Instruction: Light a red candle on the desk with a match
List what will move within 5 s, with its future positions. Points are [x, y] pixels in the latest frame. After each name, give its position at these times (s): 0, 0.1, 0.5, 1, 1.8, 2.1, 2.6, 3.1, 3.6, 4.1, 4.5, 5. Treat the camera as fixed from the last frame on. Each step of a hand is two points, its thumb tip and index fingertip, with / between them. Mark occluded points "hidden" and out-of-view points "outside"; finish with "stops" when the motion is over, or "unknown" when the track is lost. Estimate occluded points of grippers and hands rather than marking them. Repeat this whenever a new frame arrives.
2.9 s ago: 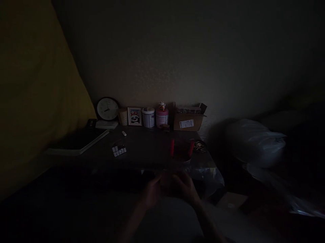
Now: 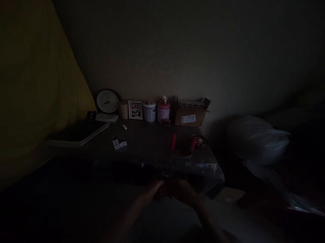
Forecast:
small matchbox: [167, 184] [166, 184] [166, 183] [166, 183] [166, 179] [165, 176] [164, 175] [168, 175] stops
left hand: [165, 181]/[167, 186] [165, 180]/[166, 186] [166, 179]/[169, 185] [166, 182]/[170, 182] [161, 174]/[167, 169] [159, 172]/[165, 167] [160, 173]/[164, 167] [166, 178]/[166, 164] [169, 182]/[168, 166] [169, 181]/[168, 169] [171, 180]/[167, 171] [168, 174]/[169, 170]
right hand: [172, 188]/[170, 196] [172, 188]/[169, 195] [171, 187]/[168, 192] [169, 188]/[167, 186] [178, 172]/[173, 170] [178, 169]/[175, 174] [173, 173]/[173, 174] [173, 173]/[172, 172] [175, 170]/[174, 170] [176, 171]/[174, 171] [175, 172]/[173, 172] [178, 170]/[176, 168]

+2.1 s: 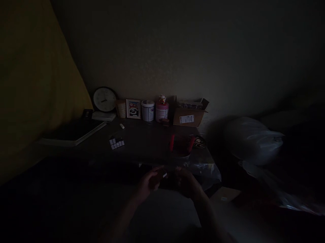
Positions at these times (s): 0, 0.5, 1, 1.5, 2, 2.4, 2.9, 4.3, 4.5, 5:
small matchbox: [162, 176] [162, 175] [166, 175] [167, 176] [167, 175] [166, 175] [165, 175] [164, 172] stops
left hand: [157, 172]/[163, 167] [158, 173]/[162, 167] [164, 179]/[164, 164] [167, 182]/[166, 166] [167, 181]/[166, 169] [168, 180]/[165, 171] [166, 174]/[167, 170] [164, 172]/[166, 166] [164, 172]/[165, 165] [163, 169]/[165, 164]
right hand: [176, 169]/[173, 174] [171, 173]/[170, 174] [171, 173]/[170, 172] [173, 170]/[172, 171] [174, 171]/[172, 171] [173, 172]/[171, 172] [176, 170]/[173, 168] stops

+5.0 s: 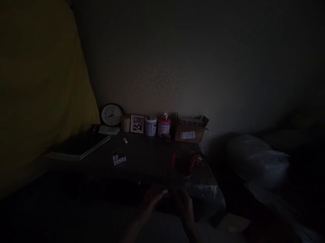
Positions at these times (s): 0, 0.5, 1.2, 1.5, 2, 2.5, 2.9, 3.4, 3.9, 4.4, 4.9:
small matchbox: [164, 191] [164, 189] [164, 181] [164, 182] [165, 183] [165, 183] [164, 182] [163, 183] [164, 183] [165, 185] [160, 181]
wooden matchstick: hidden hidden hidden hidden hidden hidden hidden hidden hidden [174, 184] [180, 180]
left hand: [163, 191]/[165, 184] [164, 188]/[165, 185] [164, 180]/[165, 179] [166, 180]/[167, 180] [165, 182]/[167, 179] [166, 183]/[168, 178] [164, 181]/[166, 179] [165, 182]/[165, 181] [165, 183]/[165, 180] [165, 182]/[165, 181] [157, 180]/[159, 176]
right hand: [174, 190]/[172, 192] [174, 190]/[172, 190] [177, 188]/[173, 185] [178, 187]/[173, 184] [180, 184]/[178, 182] [176, 186]/[175, 185] [176, 187]/[172, 185] [177, 190]/[172, 186] [179, 185]/[177, 183] [178, 187]/[174, 184] [184, 181]/[182, 180]

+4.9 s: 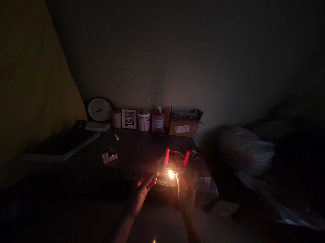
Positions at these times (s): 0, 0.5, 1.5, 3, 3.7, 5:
small matchbox: [154, 178] [147, 173] stops
wooden matchstick: [175, 175] [177, 173] [175, 175] [175, 160] [172, 150] [172, 148]
right hand: [179, 175]/[177, 174] [181, 175]/[178, 174] [177, 178]/[174, 175] [180, 166]/[179, 165] [178, 153]/[176, 153] [177, 151]/[175, 151]

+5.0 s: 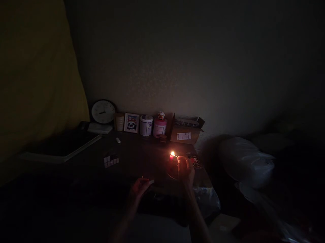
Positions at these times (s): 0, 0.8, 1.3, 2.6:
wooden matchstick: [176, 156] [224, 157] hidden hidden
right hand: [181, 158]/[178, 159] [224, 160]/[216, 160] [215, 167]/[214, 167] [208, 160]/[207, 159]

